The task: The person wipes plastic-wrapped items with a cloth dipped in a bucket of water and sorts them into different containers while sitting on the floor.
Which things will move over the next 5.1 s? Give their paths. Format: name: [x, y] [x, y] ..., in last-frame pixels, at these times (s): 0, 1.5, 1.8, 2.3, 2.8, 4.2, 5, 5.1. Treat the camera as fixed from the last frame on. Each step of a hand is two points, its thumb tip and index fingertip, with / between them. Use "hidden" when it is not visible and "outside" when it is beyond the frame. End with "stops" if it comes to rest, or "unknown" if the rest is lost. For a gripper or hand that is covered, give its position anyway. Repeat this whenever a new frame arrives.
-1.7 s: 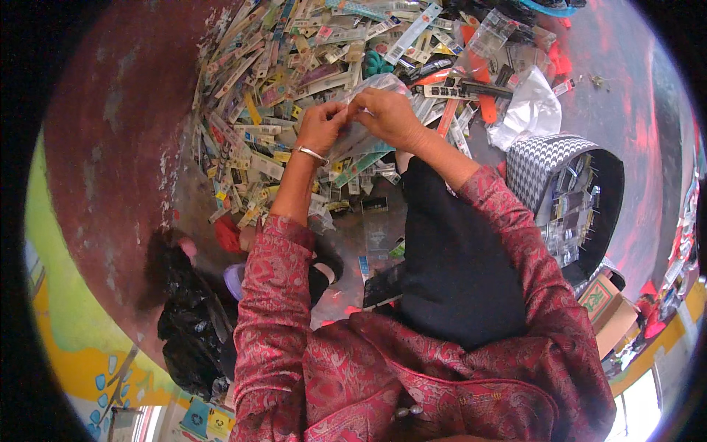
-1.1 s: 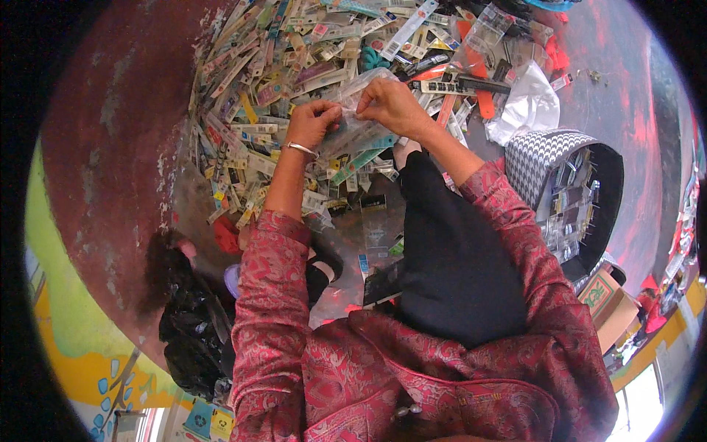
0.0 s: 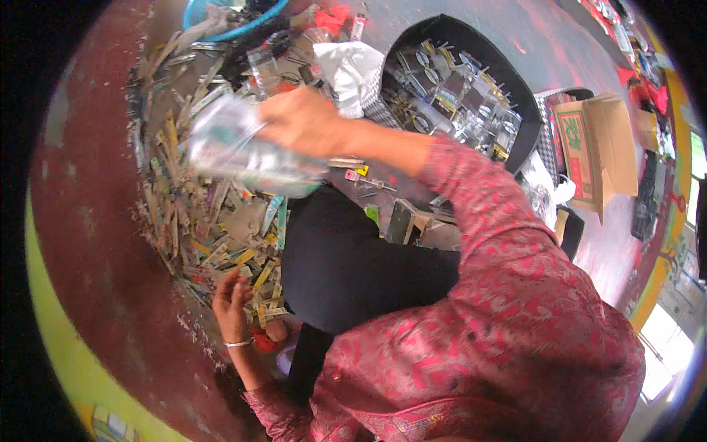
clear plastic bag of packaged items: [252, 149] [537, 241] [523, 232] [567, 237] [545, 222] [547, 205] stops
bright white cloth: [547, 186] [547, 186] [547, 186] [547, 186] [547, 186] [564, 153] [400, 101] [382, 105]
left hand: [239, 283]/[236, 270] [255, 278]/[254, 269] [254, 290]/[250, 280] [263, 295]/[258, 287] [264, 294]/[259, 286] [261, 297]/[254, 292] [382, 171]/[345, 136] [335, 181]/[305, 146]
right hand: [261, 135]/[272, 125] [542, 247]/[548, 244] [510, 246]/[512, 239] [571, 239]/[568, 231] [553, 219]/[551, 214] [583, 178]/[583, 176] [547, 249]/[578, 206] [537, 220]/[555, 168]

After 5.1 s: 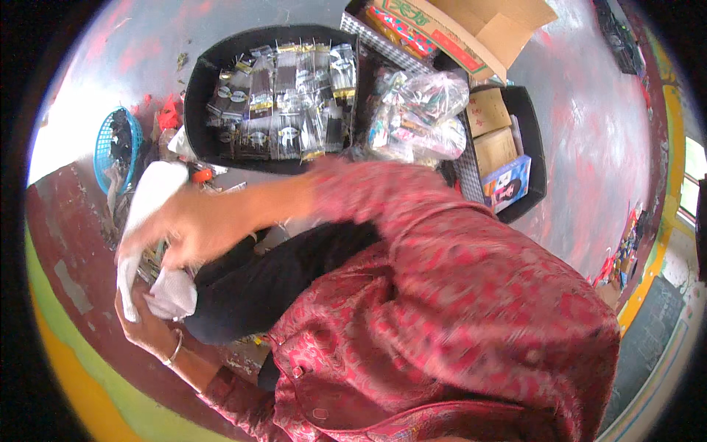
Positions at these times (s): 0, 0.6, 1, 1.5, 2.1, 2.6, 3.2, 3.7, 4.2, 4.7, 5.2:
clear plastic bag of packaged items: [423, 114] [423, 114] [423, 114] [417, 81] [421, 89] [418, 99] [406, 138] stops
bright white cloth: [146, 227] [210, 360] [203, 367] [201, 372] [206, 361] [212, 358] [222, 337] [207, 356] [190, 343] [199, 370] [153, 315]
open cardboard box with red and green print: [486, 28] outside [470, 2] [429, 8] stops
left hand: [133, 289]/[127, 282] [202, 360]/[200, 360] [201, 377]/[196, 378] [199, 381]/[199, 384] [203, 365]/[201, 366] [214, 366]/[212, 365] [223, 354]/[219, 351] [211, 377]/[216, 369] [211, 368]/[201, 358] [207, 391]/[191, 370] [181, 364]/[170, 339]
right hand: [176, 255]/[140, 241] [413, 60]/[413, 59] [427, 37]/[428, 41] [421, 47]/[428, 42] [445, 72]/[448, 66] [420, 101]/[429, 84] [348, 122]/[363, 132] [168, 192]/[175, 189] [176, 356]/[173, 349] [221, 380]/[194, 377] [155, 340]/[157, 333]

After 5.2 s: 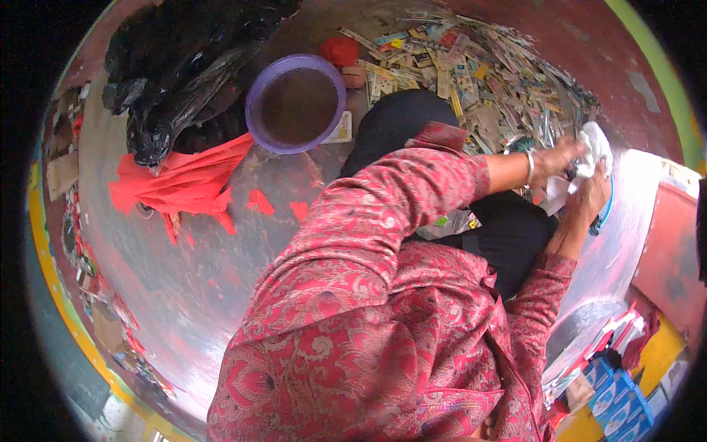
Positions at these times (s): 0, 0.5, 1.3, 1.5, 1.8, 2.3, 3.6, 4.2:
bright white cloth: [588, 152] [556, 140] [506, 324] [468, 332] [456, 336] [457, 294] hidden hidden
grayish ribbed wiping rag: [490, 129] [490, 129] [490, 129] [490, 129] [490, 129] [490, 129] [565, 106] [549, 86]
left hand: [586, 146]/[581, 147] [567, 113]/[570, 126] [527, 106]/[529, 110] [512, 106]/[513, 111] [476, 82]/[478, 85] [473, 86]/[472, 87] [525, 73]/[520, 93] [529, 61]/[537, 42]
right hand: [601, 162]/[594, 154] [575, 135]/[564, 124] [518, 328]/[518, 321] [480, 344]/[482, 341] [469, 337]/[470, 339] [462, 293]/[466, 290] [587, 114]/[575, 98] [590, 107]/[581, 93]

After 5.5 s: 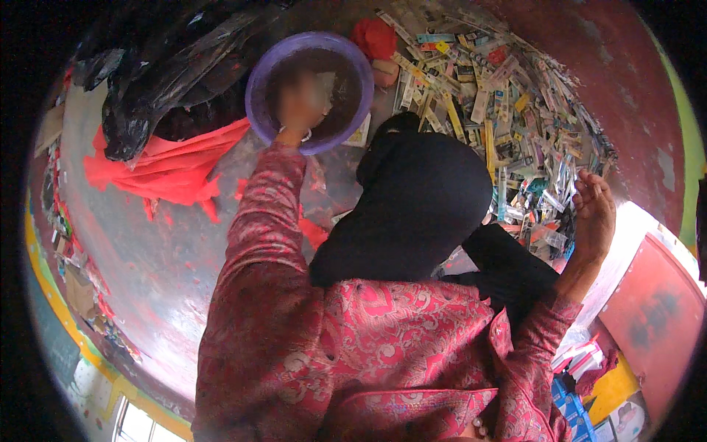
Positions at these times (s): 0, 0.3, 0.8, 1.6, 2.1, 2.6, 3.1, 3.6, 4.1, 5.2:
grayish ribbed wiping rag: [316, 93] [307, 106] [275, 89] [274, 91] [290, 110] [302, 110] [274, 87] [269, 91] [273, 97] [277, 84]
left hand: [318, 107]/[308, 80] [312, 105]/[304, 91] [271, 74]/[276, 76] [260, 67]/[271, 79] [299, 114]/[277, 92] [306, 116]/[293, 106] [269, 85]/[267, 80] [248, 70]/[260, 72] [267, 83]/[273, 75] [258, 85]/[271, 72]
right hand: [597, 185]/[590, 172] [592, 184]/[584, 177] [592, 192]/[580, 186] [583, 191]/[571, 188] [575, 188]/[564, 185] [570, 186]/[559, 184] [575, 195]/[563, 190] [574, 200]/[563, 194] stops

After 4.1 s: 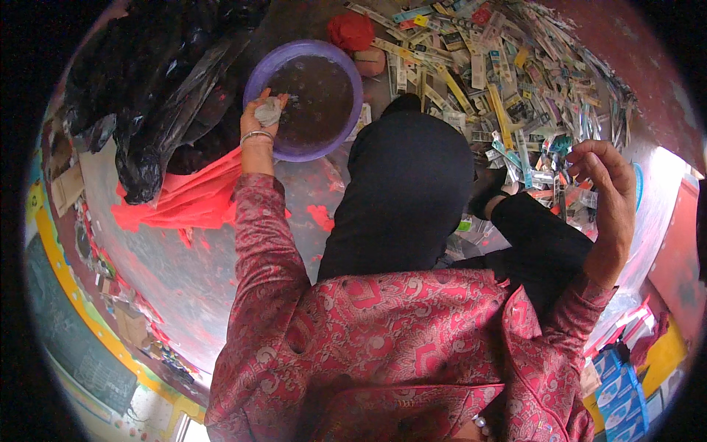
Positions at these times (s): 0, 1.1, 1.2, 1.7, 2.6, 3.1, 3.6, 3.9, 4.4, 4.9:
grayish ribbed wiping rag: [268, 110] [267, 98] [266, 94] [263, 104] [256, 118] [251, 60] [601, 120] [606, 144] [624, 160] [620, 156]
left hand: [261, 98]/[266, 90] [251, 103]/[261, 87] [256, 100]/[260, 88] [261, 99]/[260, 87] [255, 98]/[261, 104] [255, 52]/[259, 41] [614, 123]/[609, 122] [611, 146]/[599, 142] [624, 183]/[627, 142] [619, 142]/[610, 152]
right hand: [589, 155]/[578, 149] [587, 160]/[576, 155] [588, 161]/[577, 157] [587, 161]/[574, 156] [584, 163]/[574, 159] [569, 147]/[563, 128] [608, 148]/[609, 106] [607, 166]/[607, 142] [630, 180]/[632, 153] [637, 171]/[642, 151]

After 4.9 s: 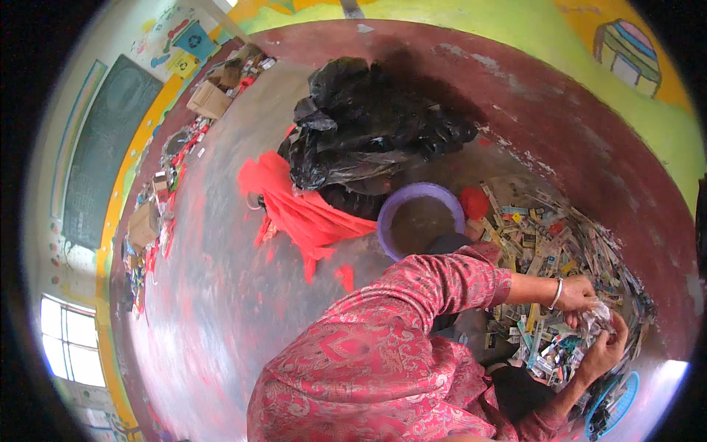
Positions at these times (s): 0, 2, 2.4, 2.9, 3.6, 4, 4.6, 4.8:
grayish ribbed wiping rag: [594, 320] [578, 287] [581, 272] [560, 292] [506, 260] [504, 260] [506, 271] [505, 268]
left hand: [593, 307]/[587, 317] [591, 275]/[592, 279] [595, 263]/[596, 265] [570, 290]/[579, 293] [525, 249]/[530, 257] [522, 254]/[529, 258] [524, 266]/[528, 270] [523, 264]/[527, 269]
right hand: [608, 334]/[614, 318] [601, 316]/[591, 319] outside [496, 416]/[493, 415] [432, 440]/outside outside/[422, 436] [425, 440]/[431, 431] outside/[452, 435]

